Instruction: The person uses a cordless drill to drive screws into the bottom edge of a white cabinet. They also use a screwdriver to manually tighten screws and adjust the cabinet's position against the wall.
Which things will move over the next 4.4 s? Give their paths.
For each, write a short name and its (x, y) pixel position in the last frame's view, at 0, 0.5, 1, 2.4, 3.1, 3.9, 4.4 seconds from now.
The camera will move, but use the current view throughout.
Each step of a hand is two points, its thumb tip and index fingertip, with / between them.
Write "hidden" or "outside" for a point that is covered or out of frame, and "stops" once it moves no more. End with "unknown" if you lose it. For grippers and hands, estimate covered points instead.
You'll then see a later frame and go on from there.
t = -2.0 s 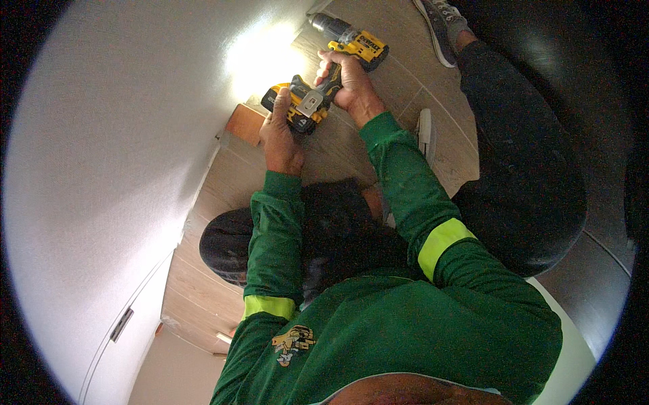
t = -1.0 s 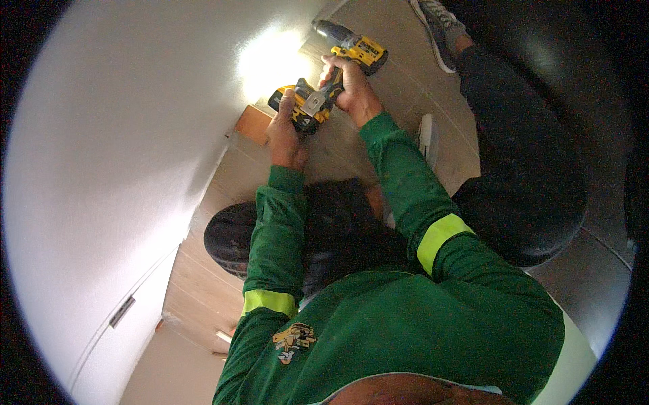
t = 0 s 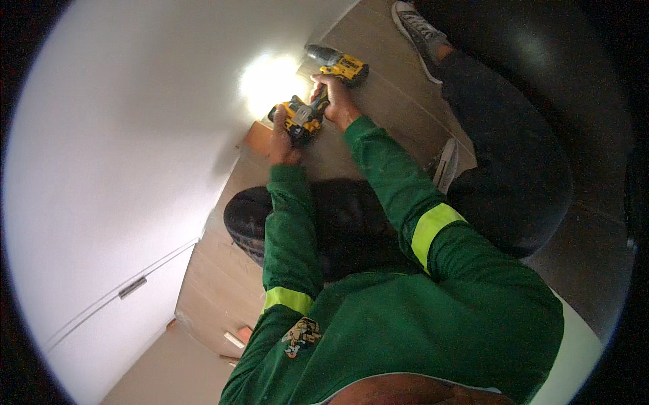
yellow and black cordless drill: (322, 94) (321, 93) (324, 91) (338, 90) (328, 91) stops
left hand: (280, 108)/(294, 106) (283, 110)/(296, 109) (283, 106)/(298, 106) (214, 235)/(209, 228) (297, 105)/(302, 112) (299, 108)/(307, 109) (301, 108)/(307, 110)
right hand: (316, 74)/(321, 79) (316, 76)/(321, 80) (321, 76)/(324, 79) (334, 72)/(336, 76) (322, 72)/(324, 74) (322, 67)/(319, 69) (326, 66)/(322, 68)

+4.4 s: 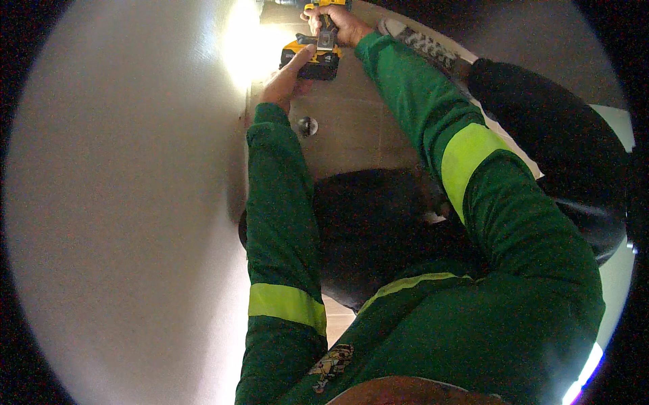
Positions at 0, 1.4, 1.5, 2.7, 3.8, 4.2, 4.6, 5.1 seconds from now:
right hand: (309, 10)/(303, 16) (300, 19)/(309, 22) stops

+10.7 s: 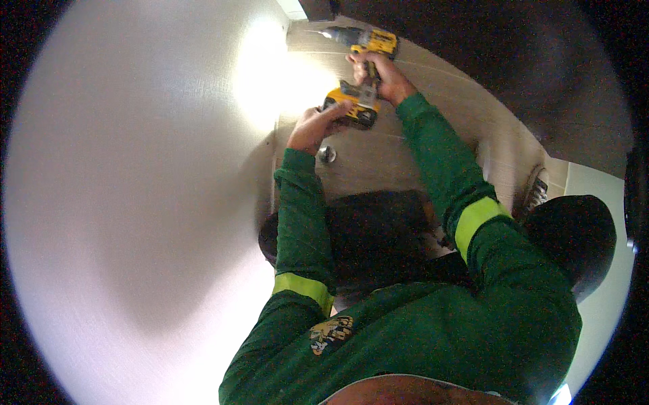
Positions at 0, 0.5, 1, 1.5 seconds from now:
yellow and black cordless drill: (368, 76) (406, 111) (409, 120) (410, 131)
left hand: (345, 105)/(346, 112) (285, 231)/(268, 219) (310, 294)/(291, 291) (306, 294)/(289, 290)
right hand: (356, 56)/(349, 58) (398, 91)/(389, 91) (396, 105)/(387, 101) (402, 116)/(384, 112)

